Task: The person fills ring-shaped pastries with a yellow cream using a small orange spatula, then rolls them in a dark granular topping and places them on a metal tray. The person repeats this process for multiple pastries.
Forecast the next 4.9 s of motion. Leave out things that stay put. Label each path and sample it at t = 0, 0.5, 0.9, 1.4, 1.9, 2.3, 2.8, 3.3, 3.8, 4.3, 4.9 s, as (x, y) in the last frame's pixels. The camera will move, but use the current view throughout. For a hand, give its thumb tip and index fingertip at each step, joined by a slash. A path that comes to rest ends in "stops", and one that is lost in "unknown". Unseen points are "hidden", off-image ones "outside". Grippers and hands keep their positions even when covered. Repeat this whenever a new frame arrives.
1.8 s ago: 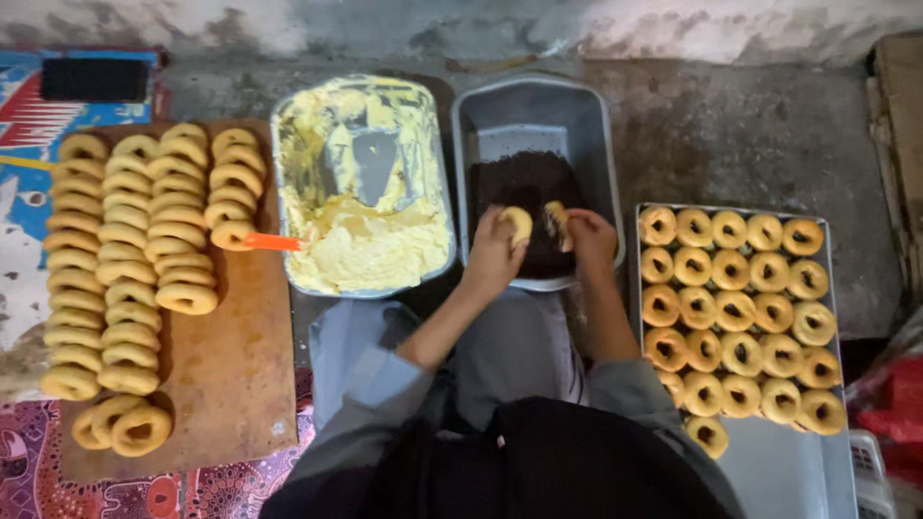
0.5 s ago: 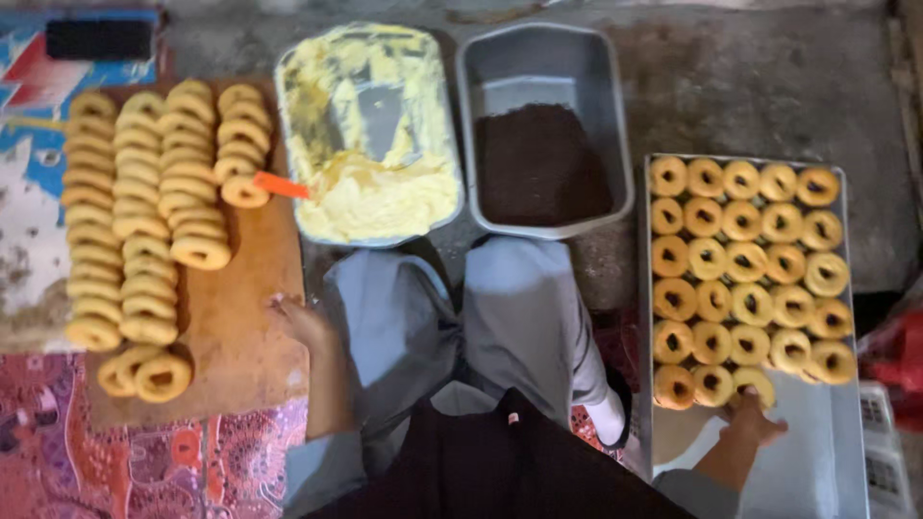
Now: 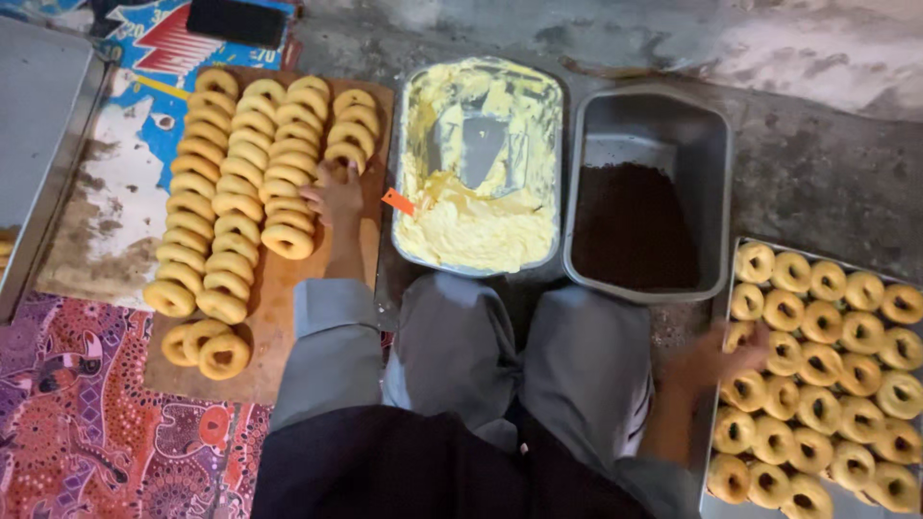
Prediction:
orange spatula: (399, 202) (399, 202) (399, 202) (399, 202) (399, 202) (399, 202) (399, 202) (399, 202) (399, 202) (399, 202) (422, 192)
ring pastry: (340, 173) (413, 323) (402, 307) (407, 297) (423, 295) (523, 271) (625, 239) (656, 247) hidden hidden hidden
ring pastry: hidden (454, 317) (444, 226) (449, 243) (447, 281) (539, 286) (658, 249) (658, 230) (889, 513) hidden hidden
left hand: (350, 171)/(324, 165) (417, 320)/(409, 311) (386, 303)/(405, 287) (387, 295)/(410, 278) (406, 291)/(427, 274) (499, 278)/(516, 265) (620, 241)/(613, 237) (625, 228)/(639, 228) (468, 286)/(458, 275) (476, 286)/(436, 262) (412, 285)/(420, 270)
right hand: (725, 322)/(754, 324) (459, 308)/(452, 296) (444, 255)/(439, 244) (443, 270)/(436, 261) (461, 307)/(452, 298) (552, 301)/(550, 290) (677, 247)/(677, 237) (679, 240)/(689, 224) (898, 506)/(902, 505) (889, 473)/(922, 502) (414, 230)/(407, 205)

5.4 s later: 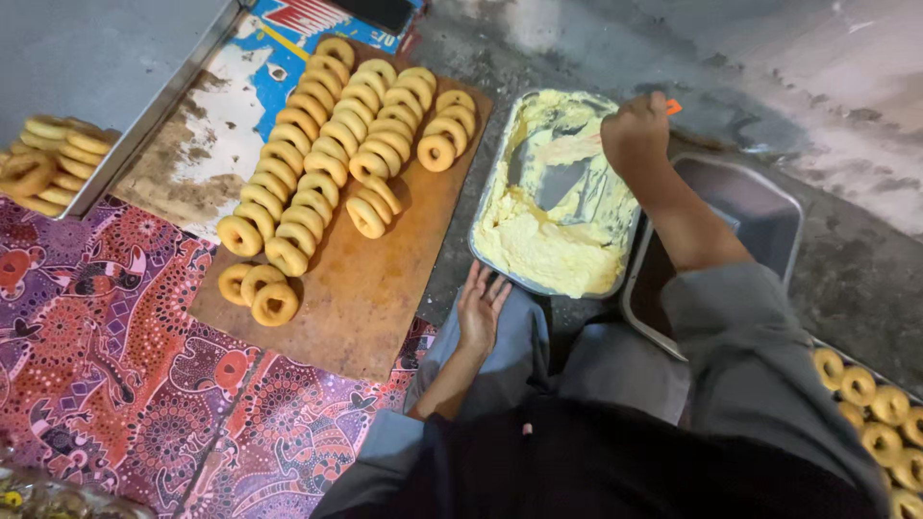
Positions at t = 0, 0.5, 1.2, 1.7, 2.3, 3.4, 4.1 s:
orange spatula: (598, 136) (584, 208) (612, 283) (603, 316) (600, 311) (522, 209) (488, 194)
left hand: (479, 285)/(476, 264) (486, 286)/(481, 261) (475, 286)/(471, 257) (476, 288)/(473, 259) (477, 287)/(475, 260) (374, 338)/(359, 350) (342, 315)/(318, 314)
right hand: (609, 138)/(613, 138) (588, 209)/(588, 207) (632, 322)/(626, 307) (605, 345)/(604, 314) (588, 342)/(594, 310) (537, 194)/(537, 188) (592, 273)/(598, 254)

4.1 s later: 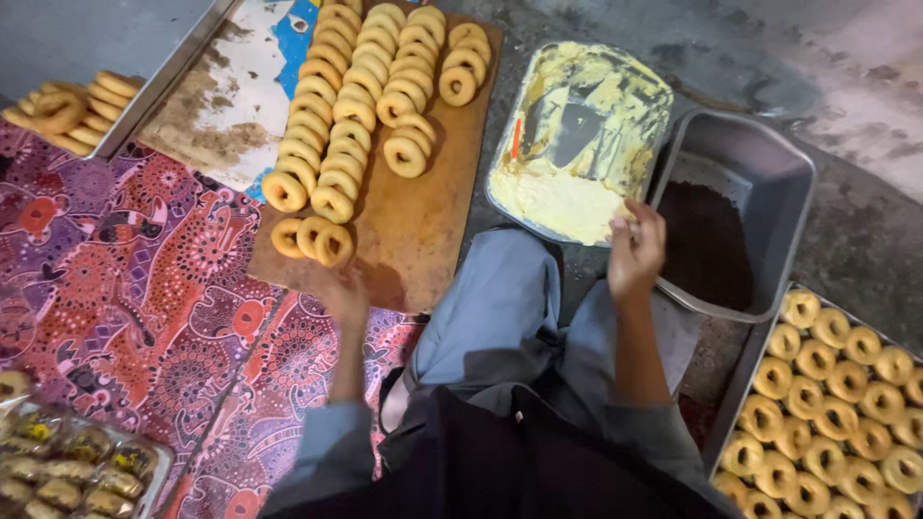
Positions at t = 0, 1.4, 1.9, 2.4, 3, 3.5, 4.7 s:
ring pastry: (333, 245) (534, 272) (525, 233) (536, 236) (597, 271) (737, 269) hidden
ring pastry: (312, 236) (541, 266) (554, 206) (599, 187) (651, 242) (782, 256) (897, 482)
left hand: (360, 270)/(336, 269) (503, 262)/(528, 261) (486, 231)/(512, 225) (495, 241)/(515, 228) (540, 261)/(559, 249) (674, 272)/(673, 272) (656, 258)/(656, 247)
right hand: (616, 219)/(622, 200) (542, 295)/(548, 271) (555, 233)/(552, 214) (562, 223)/(565, 209) (613, 271)/(622, 250) (728, 276)/(732, 259) (859, 496)/(848, 473)

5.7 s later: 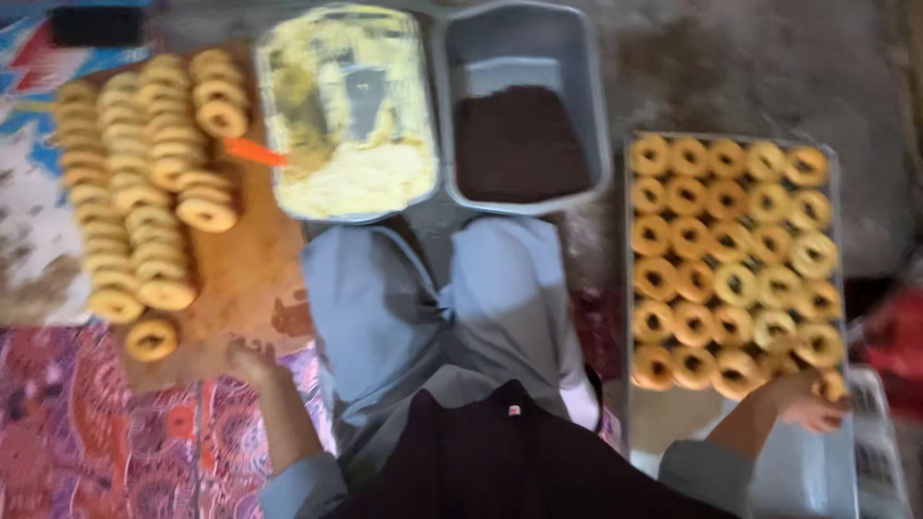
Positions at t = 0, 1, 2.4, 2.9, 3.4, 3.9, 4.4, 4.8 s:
ring pastry: (166, 294) (165, 292) (332, 253) (323, 247) (331, 254) (434, 219) (495, 164) (519, 175)
ring pastry: (162, 272) (163, 271) (337, 195) (325, 231) (344, 187) (451, 185) (544, 161) (526, 155)
left hand: (228, 330)/(224, 327) (191, 272)/(154, 281) (286, 255)/(310, 233) (286, 253)/(308, 231) (287, 257)/(309, 237) (403, 213)/(423, 202) (486, 158)/(493, 160) (496, 162)/(513, 157)
right hand: (840, 356)/(881, 396) (436, 234)/(437, 215) (331, 222)/(320, 213) (335, 250)/(317, 240) (329, 216)/(311, 202) (462, 190)/(459, 176) (555, 158)/(557, 145) (541, 161)/(552, 145)

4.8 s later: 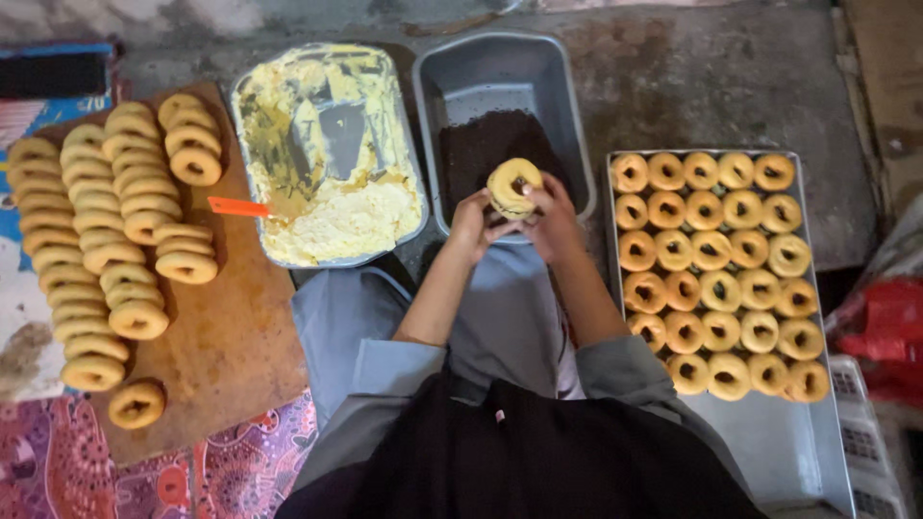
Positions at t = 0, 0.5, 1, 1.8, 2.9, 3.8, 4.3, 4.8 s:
ring pastry: (515, 185) (707, 427) (659, 411) stops
ring pastry: (137, 404) (137, 404) (137, 404) (137, 404) (331, 393) (338, 363) (348, 360) (352, 344)
ring pastry: (92, 372) (92, 372) (92, 372) (92, 372) (413, 337) (453, 312) (454, 286) (397, 302)
left hand: (487, 194)/(502, 188) (278, 371)/(265, 387) (284, 376)/(290, 379) (207, 451)/(213, 474) (307, 410)/(305, 374) (319, 371)/(333, 356) (308, 370)/(339, 357) (318, 350)/(344, 325)
right hand: (532, 193)/(540, 175) (715, 426)/(721, 414) (685, 408)/(726, 405) (656, 327)/(677, 317) (347, 375)/(336, 347) (414, 330)/(414, 320) (389, 347)/(402, 324) (338, 362)/(331, 348)

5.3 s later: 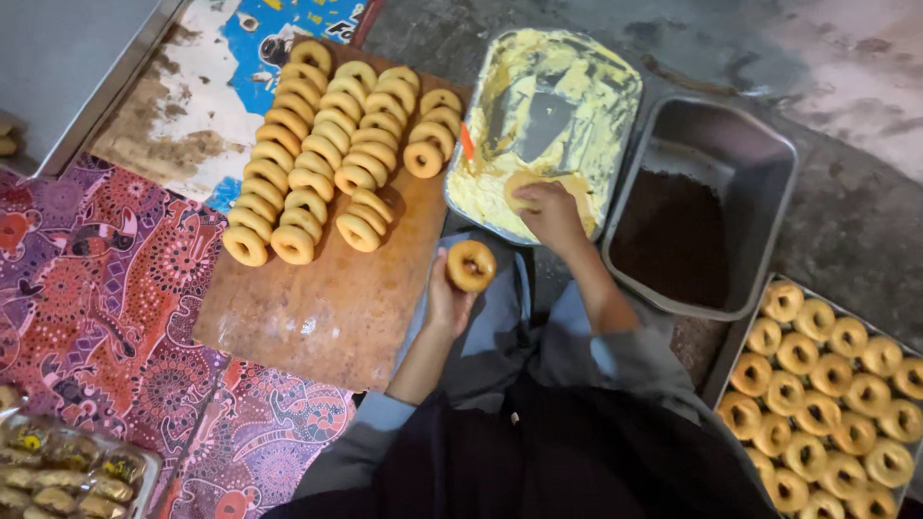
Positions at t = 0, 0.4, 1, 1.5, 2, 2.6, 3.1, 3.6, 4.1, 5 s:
ring pastry: (470, 265) (479, 251) (471, 257) (489, 262) (619, 265) (673, 241) hidden hidden hidden hidden
ring pastry: (526, 192) (534, 193) (487, 242) (534, 251) (706, 260) (710, 238) (805, 371) outside outside hidden
ring pastry: (358, 232) (358, 232) (358, 232) (358, 232) (358, 232) (358, 232) (358, 232) (358, 232) (360, 222) (470, 257)
ring pastry: (366, 216) (366, 216) (366, 216) (366, 216) (366, 216) (366, 216) (366, 216) (366, 216) (372, 208) (534, 202)
left hand: (439, 253)/(470, 249) (454, 245)/(477, 235) (453, 242)/(479, 235) (461, 256)/(486, 242) (612, 263)/(619, 260) (657, 233)/(675, 233) (677, 247)/(667, 243) (447, 273)/(458, 267) (395, 218)/(361, 206) (443, 236)/(468, 240)
right hand: (513, 225)/(511, 205) (515, 228)/(510, 211) (500, 257)/(497, 238) (530, 279)/(529, 262) (685, 262)/(693, 248) (721, 252)/(738, 241) (789, 378)/(781, 362) outside (812, 461)/(850, 475) (516, 239)/(519, 216)

